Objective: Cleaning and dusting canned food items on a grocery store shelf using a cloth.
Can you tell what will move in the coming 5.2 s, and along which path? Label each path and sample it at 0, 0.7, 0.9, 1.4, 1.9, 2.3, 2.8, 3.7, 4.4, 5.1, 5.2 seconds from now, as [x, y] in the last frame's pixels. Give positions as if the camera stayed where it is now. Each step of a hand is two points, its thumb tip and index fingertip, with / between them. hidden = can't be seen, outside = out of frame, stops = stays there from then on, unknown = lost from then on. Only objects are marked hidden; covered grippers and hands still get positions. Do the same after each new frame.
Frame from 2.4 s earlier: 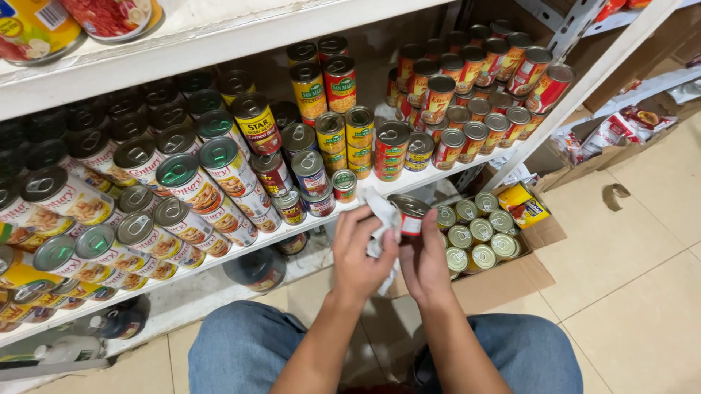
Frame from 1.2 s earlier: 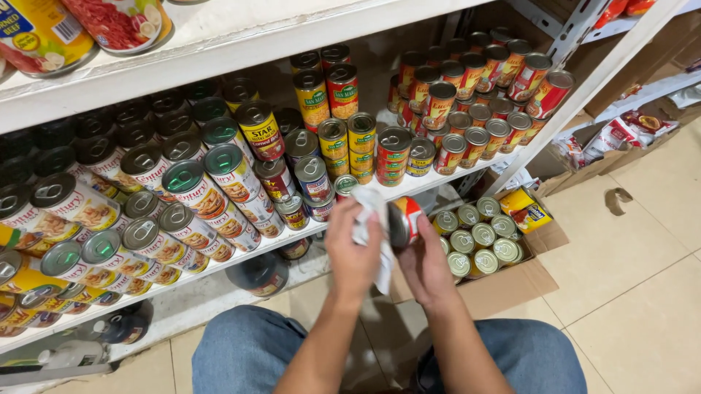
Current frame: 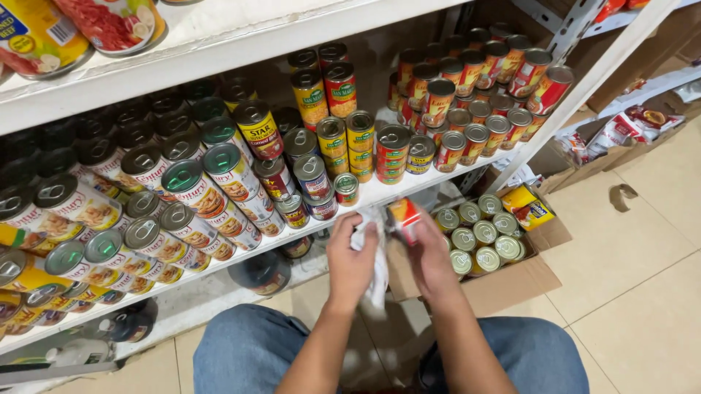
white cloth: [373, 257] [373, 286] [389, 291] [388, 288] [389, 275] [378, 277] [382, 271] [384, 273] [379, 256] [362, 267] [359, 269]
flat red San Marino can: [404, 220] [386, 225] [401, 226] [405, 226] [408, 196] [405, 132] [401, 133] [396, 135] [391, 143] stops
flat red San Marino can: hidden hidden hidden hidden hidden outside outside outside outside [438, 44] [427, 124]
left hand: [371, 226]/[369, 220] [382, 232]/[376, 210] [413, 257]/[376, 217] [402, 249]/[387, 210] [404, 239]/[374, 198] [379, 249]/[362, 224] [382, 256]/[365, 232] [383, 256]/[368, 234] [376, 246]/[368, 235] unknown
right hand: [420, 218]/[406, 196] [410, 228]/[411, 196] [394, 243]/[420, 194] [412, 241]/[419, 183] [408, 207]/[430, 162] [413, 145]/[422, 115] [408, 144]/[415, 113] [402, 147]/[410, 117] [444, 72]/[444, 58] [379, 63]/outside [384, 153]/[464, 80]

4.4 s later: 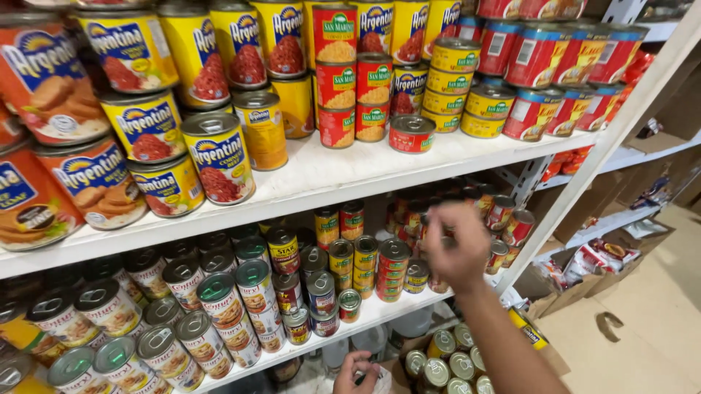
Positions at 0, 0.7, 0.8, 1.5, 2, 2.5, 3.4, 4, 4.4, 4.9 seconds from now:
white cloth: [380, 382] [366, 391] [363, 393] [378, 387] outside [382, 384] [370, 387] [369, 385] outside outside
flat red San Marino can: [411, 134] [425, 201] [422, 254] [398, 379] [388, 376] [397, 381] [385, 390] [382, 393] [385, 388] outside
right hand: [432, 221]/[432, 214] [392, 219]/[448, 180] [394, 277]/[447, 228] outside/[401, 350] outside/[399, 352] outside/[408, 346] outside/[393, 353] outside/[392, 357] outside/[392, 358] outside/[384, 362]

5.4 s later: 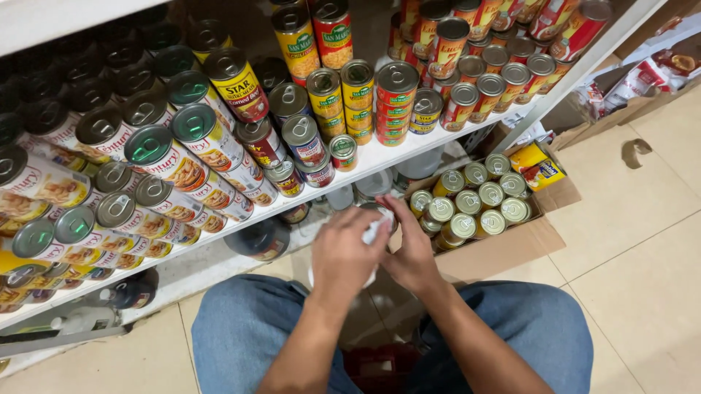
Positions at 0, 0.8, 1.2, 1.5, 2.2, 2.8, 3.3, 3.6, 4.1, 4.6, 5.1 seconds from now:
white cloth: [375, 232] [364, 224] [374, 230] [363, 223] [352, 219] [359, 215] [368, 218] [370, 227] [368, 219] [375, 213] [382, 213]
flat red San Marino can: [380, 217] [385, 219] [387, 217] [384, 219] [386, 214] [390, 218] [393, 216] [393, 214] [394, 214] [400, 215] [407, 215]
left hand: [388, 222]/[381, 218] [372, 219]/[366, 215] [382, 224]/[379, 220] [370, 216]/[366, 215] [352, 202]/[351, 198] [358, 203]/[361, 197] [362, 204]/[370, 196] [364, 205]/[369, 191] [368, 209]/[377, 196] [377, 217]/[382, 192] [387, 228]/[387, 199]
right hand: [372, 248]/[387, 194] [373, 243]/[396, 191] [377, 239]/[399, 190] [371, 241]/[396, 192] [378, 237]/[403, 186] [399, 231]/[400, 187] [408, 221]/[397, 190] [407, 221]/[397, 187] [411, 218]/[400, 181] [427, 215]/[409, 180] [424, 217]/[423, 193]

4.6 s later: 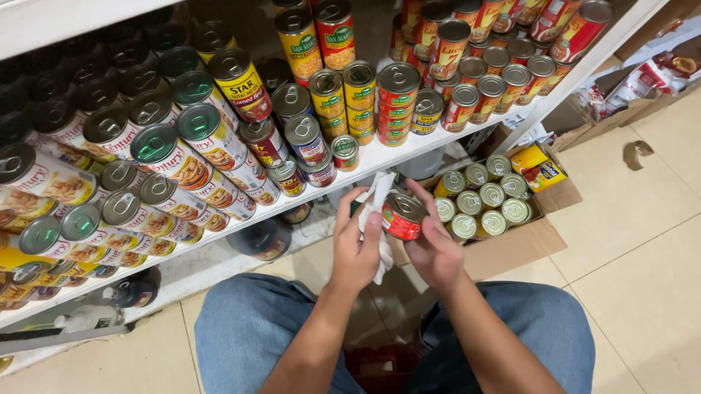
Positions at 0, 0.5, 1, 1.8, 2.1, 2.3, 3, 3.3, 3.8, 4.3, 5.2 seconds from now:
white cloth: [377, 213] [384, 213] [394, 210] [377, 214] [400, 210] [381, 208] [372, 218] [390, 216] [389, 217] [382, 210] [398, 210]
flat red San Marino can: [402, 216] [409, 215] [413, 214] [407, 213] [422, 211] [408, 209] [402, 212] [413, 203] [412, 204] [412, 208] [419, 206]
left hand: [379, 217]/[384, 193] [390, 228]/[389, 200] [403, 232]/[400, 203] [376, 221]/[383, 201] [404, 239]/[401, 209] [386, 229]/[387, 203] [370, 225]/[380, 203] [391, 239]/[395, 213] [394, 237]/[394, 208] [389, 233]/[389, 204] [405, 239]/[403, 209]
right hand: [429, 215]/[411, 180] [426, 218]/[425, 194] [430, 216]/[423, 193] [416, 221]/[417, 186] [420, 218]/[417, 195] [412, 219]/[418, 192] [421, 219]/[404, 193] [423, 210]/[407, 187] [426, 211]/[406, 188] [420, 214]/[405, 192] [431, 211]/[412, 196]

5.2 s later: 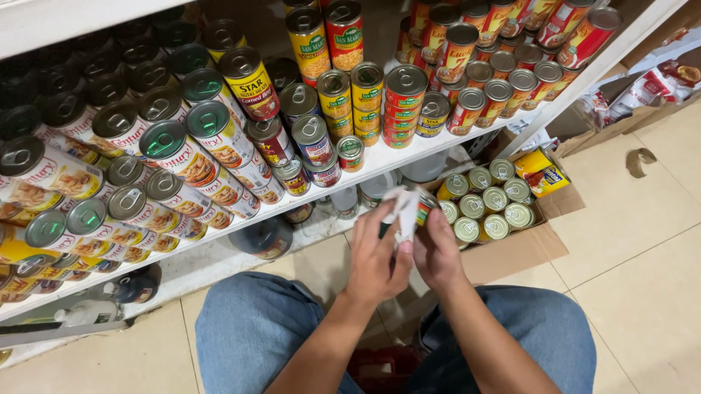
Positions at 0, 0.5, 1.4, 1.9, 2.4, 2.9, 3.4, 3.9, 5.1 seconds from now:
white cloth: [403, 212] [394, 214] [381, 228] [379, 224] [380, 229] [381, 224] [381, 218] stops
flat red San Marino can: [423, 209] [417, 213] [404, 215] [405, 209] [435, 104] [417, 62] [410, 72] [408, 68] [399, 60]
left hand: [409, 241]/[408, 212] [395, 238]/[398, 209] [373, 226]/[387, 209] [376, 230]/[385, 202] [374, 226]/[388, 215] [376, 232]/[383, 215] [374, 235]/[381, 215] [374, 232]/[384, 213] [381, 216]/[379, 201]
right hand: [435, 215]/[417, 199] [424, 213]/[411, 188] [417, 225]/[405, 192] [420, 220]/[414, 189] [429, 116]/[448, 83] [422, 73]/[431, 45] [415, 84]/[425, 52] [414, 82]/[425, 50] outside

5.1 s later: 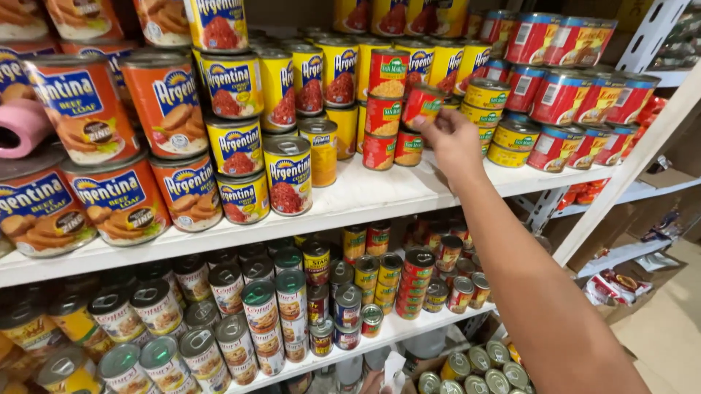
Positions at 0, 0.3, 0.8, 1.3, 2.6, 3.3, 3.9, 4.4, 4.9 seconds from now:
white cloth: [393, 372] [396, 361] [400, 380] [412, 381] [414, 385] [403, 380] [404, 381] [413, 384] [396, 390]
small red San Marino can: [422, 107] [480, 83] [428, 378] outside [424, 392] [417, 391] [418, 390] [424, 392] [404, 386]
left hand: [393, 370]/[392, 354] [390, 364]/[387, 350] [404, 365]/[396, 346] [418, 372]/[419, 369] [421, 378]/[424, 373] [411, 370]/[413, 365] [413, 375]/[415, 368] [422, 380]/[425, 374] [383, 360]/[391, 351]
right hand: [412, 118]/[430, 110] [471, 110]/[490, 98] [442, 353]/[428, 349] [429, 370]/[425, 367] [431, 367]/[426, 362] [428, 371]/[423, 366] [428, 370]/[423, 366] [431, 367]/[427, 363] [422, 365]/[407, 361]

